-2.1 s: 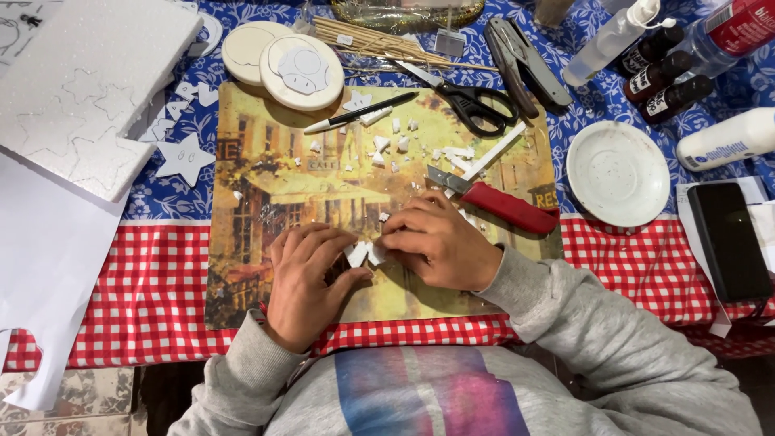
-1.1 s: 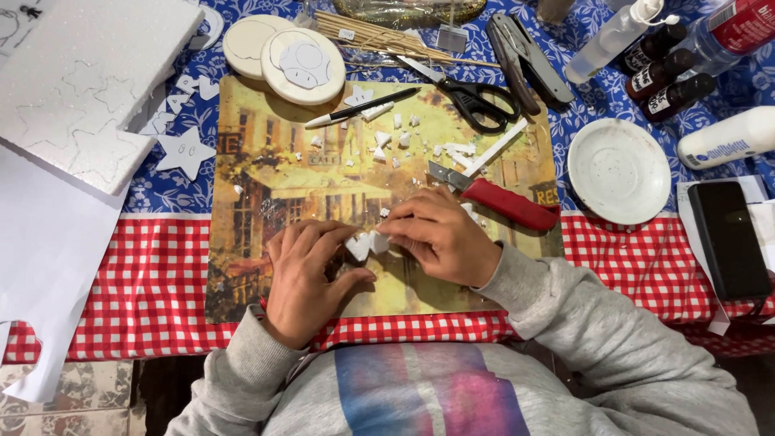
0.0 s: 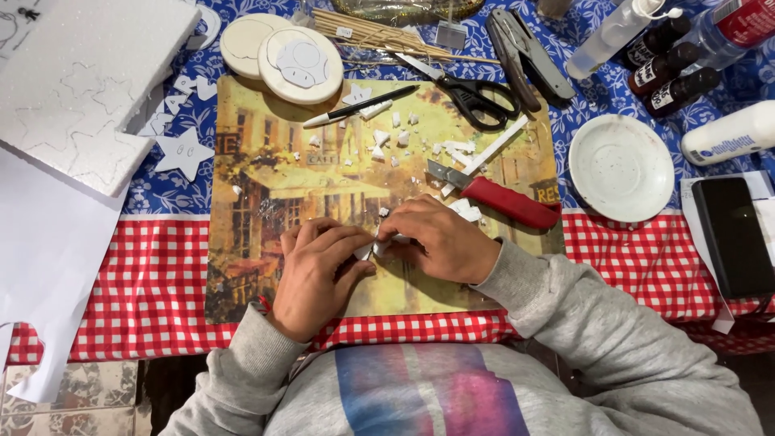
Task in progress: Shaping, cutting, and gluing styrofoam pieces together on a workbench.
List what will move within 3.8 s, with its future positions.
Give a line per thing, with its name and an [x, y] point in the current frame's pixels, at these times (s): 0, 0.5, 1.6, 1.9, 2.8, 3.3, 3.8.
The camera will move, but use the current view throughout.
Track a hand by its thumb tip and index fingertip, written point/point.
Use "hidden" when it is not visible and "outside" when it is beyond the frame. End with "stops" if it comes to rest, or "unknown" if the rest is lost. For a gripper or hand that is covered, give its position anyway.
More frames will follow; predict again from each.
white styrofoam letter cutout: [378, 246] [404, 230] [408, 223] [395, 220] [409, 230] [394, 183] [309, 82]
left hand: [372, 270]/[370, 238] [372, 269]/[368, 236] [364, 271]/[357, 240] [337, 245]/[330, 217] [366, 231]/[378, 201] [372, 199]/[380, 144] [290, 67]/[299, 83]
right hand: [385, 260]/[385, 239] [411, 215]/[423, 205] [506, 235]/[506, 221] [517, 239]/[516, 221] [535, 233]/[530, 224] [532, 231]/[525, 223] [526, 233]/[518, 225]

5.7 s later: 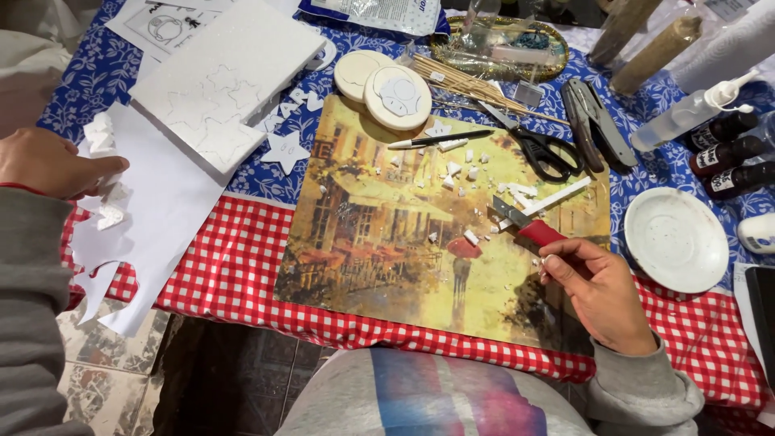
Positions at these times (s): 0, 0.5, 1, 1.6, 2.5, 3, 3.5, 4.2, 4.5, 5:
red utility knife: [534, 230] [534, 230] [534, 230] [534, 230] [534, 230] [574, 226] [632, 249] [558, 202] [544, 199] [543, 198]
round styrofoam disc: [398, 98] [398, 98] [398, 98] [398, 98] [398, 98] [398, 98] [398, 98] [403, 92] [405, 95] [353, 78]
paper mushroom template: [398, 94] [398, 94] [398, 94] [398, 94] [398, 94] [398, 94] [398, 94] [402, 90] [406, 97] [351, 70]
right hand: [553, 261]/[544, 252] [537, 258]/[550, 248] [537, 168]/[505, 141] [583, 139]/[544, 115] [582, 169]/[568, 175] [583, 249]/[596, 226] [667, 257]/[623, 238] [593, 183]/[553, 205] [568, 178]/[537, 199] [564, 182]/[534, 196]

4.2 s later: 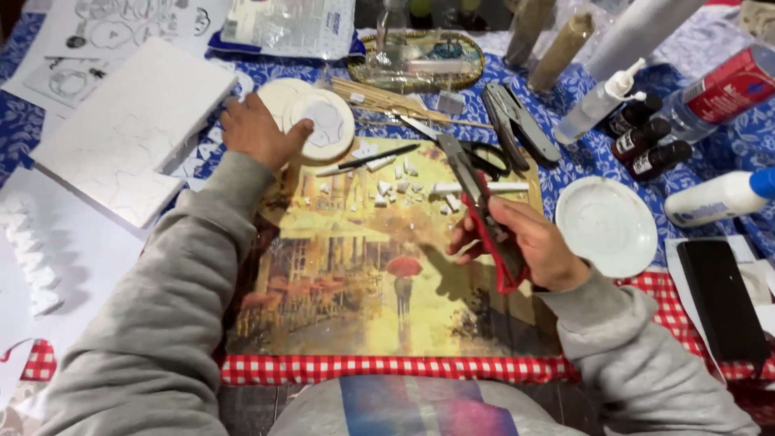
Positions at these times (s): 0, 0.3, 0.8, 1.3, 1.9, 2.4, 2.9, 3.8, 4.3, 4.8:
red utility knife: [482, 216] [472, 209] [472, 208] [471, 215] [468, 221] [462, 229] [451, 241] [450, 241] [450, 236] [453, 235]
round styrofoam disc: [321, 125] [325, 128] [255, 126] [100, 227] [269, 172] [388, 229] [384, 226] [393, 225] [393, 223] [402, 218]
paper mushroom template: [321, 122] [327, 129] [253, 116] [92, 214] [140, 228] stops
left hand: [306, 124]/[255, 93] [329, 145]/[280, 107] [256, 133]/[232, 105] [97, 217]/[69, 211] [259, 185]/[241, 171] [388, 238]/[385, 206] [385, 229]/[379, 203] [390, 234]/[388, 205] [395, 232]/[390, 212] [410, 223]/[395, 216]
right hand: [503, 199]/[470, 224] [486, 193]/[460, 216] [485, 196]/[459, 213] [483, 200]/[457, 220] [477, 210]/[447, 213] [464, 260]/[455, 213] [457, 281]/[454, 231] [468, 282]/[456, 231] [469, 279]/[451, 224] [472, 273]/[453, 219]

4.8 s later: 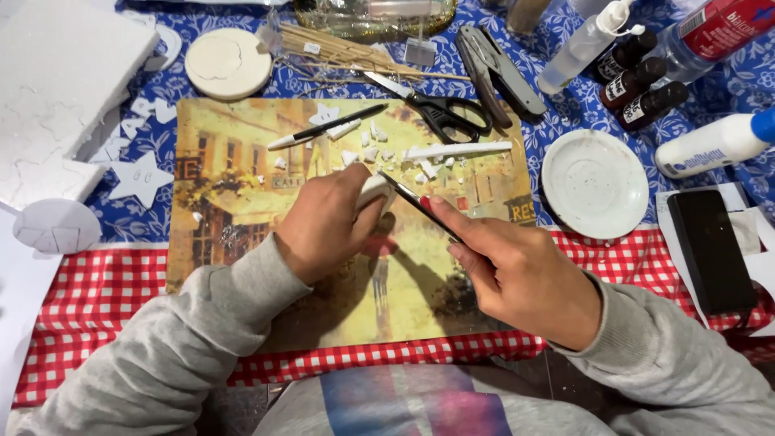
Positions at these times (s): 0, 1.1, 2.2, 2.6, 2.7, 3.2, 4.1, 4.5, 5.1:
red utility knife: [430, 212] [428, 217] [427, 230] [443, 224] [437, 217] [429, 217] [420, 219] [413, 214] [415, 223]
round styrofoam disc: [374, 191] [376, 189] [363, 189] stops
left hand: [383, 198]/[366, 191] [380, 195]/[366, 192] [375, 191]/[361, 186] [371, 187]/[361, 171] stops
right hand: [453, 252]/[429, 194] [447, 254]/[426, 198] [448, 262]/[424, 212] [455, 259]/[448, 207] [447, 255]/[441, 204] [439, 251]/[427, 198] [434, 249]/[419, 197] [431, 248]/[413, 198] [430, 255]/[413, 204]

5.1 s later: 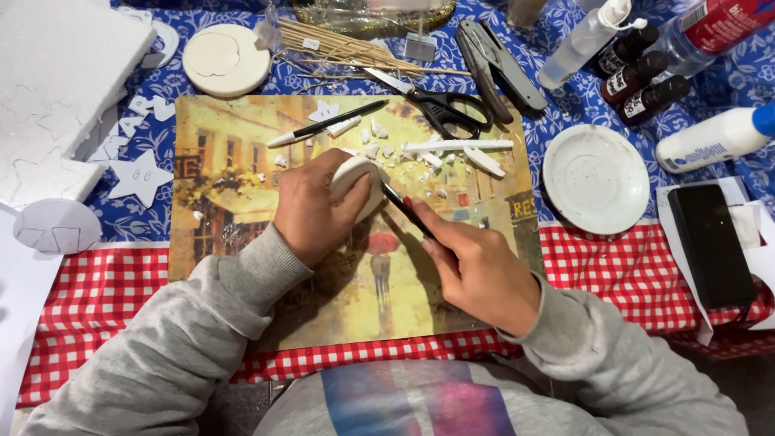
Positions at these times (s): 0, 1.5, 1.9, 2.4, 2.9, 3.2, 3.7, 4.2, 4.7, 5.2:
red utility knife: [414, 217] [428, 208] [426, 206] [419, 203] [417, 199] [417, 202] [415, 202] [413, 204] [412, 204] [424, 216]
round styrofoam disc: [357, 187] [357, 178] [358, 178] [360, 180] [361, 179] [362, 182] [362, 179] [360, 180] [356, 175] [322, 149]
left hand: [369, 179]/[357, 162] [370, 172]/[353, 155] [370, 173]/[354, 158] [371, 174]/[358, 158] [371, 175]/[360, 159] [371, 175]/[361, 159] [372, 175]/[361, 161] [371, 173]/[359, 158] [369, 174]/[358, 158] [341, 145]/[324, 127]
right hand: [429, 249]/[413, 197] [441, 245]/[432, 193] [439, 244]/[430, 192] [432, 239]/[421, 185] [433, 236]/[419, 186] [435, 237]/[419, 186] [432, 238]/[419, 187] [431, 239]/[416, 188] [433, 245]/[418, 195] [452, 255]/[431, 205]

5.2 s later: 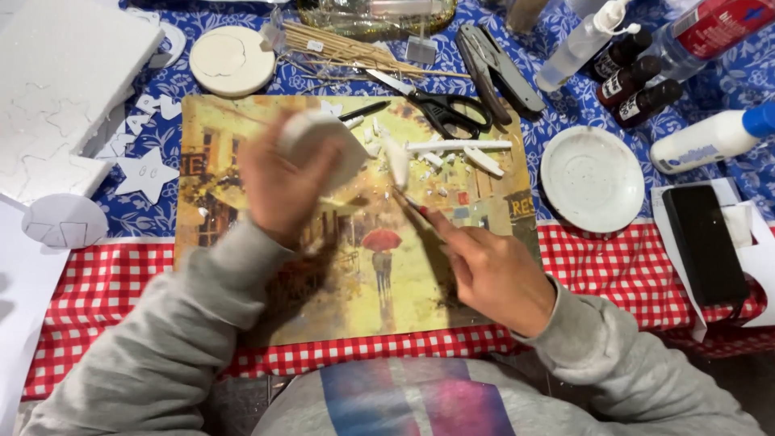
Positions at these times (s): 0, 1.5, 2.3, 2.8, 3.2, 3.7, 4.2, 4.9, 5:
red utility knife: [424, 214] [413, 203] [408, 202] [415, 211] [425, 220] [442, 207] [436, 207] [428, 208] [425, 208]
round styrofoam disc: [322, 148] [355, 179] [353, 176] [347, 175] [325, 156] [361, 178] [367, 182] stops
left hand: [340, 144]/[324, 126] [369, 173]/[345, 153] [369, 170]/[347, 153] [364, 168]/[342, 150] [338, 141]/[310, 121] [375, 172]/[352, 154] [378, 178]/[361, 163] stops
right hand: [451, 253]/[431, 204] [429, 238]/[417, 186] [424, 238]/[412, 188] [435, 250]/[420, 197] [453, 257]/[433, 210] [447, 232]/[448, 187] [441, 237]/[438, 189] [436, 238]/[430, 188] [434, 237]/[427, 188]

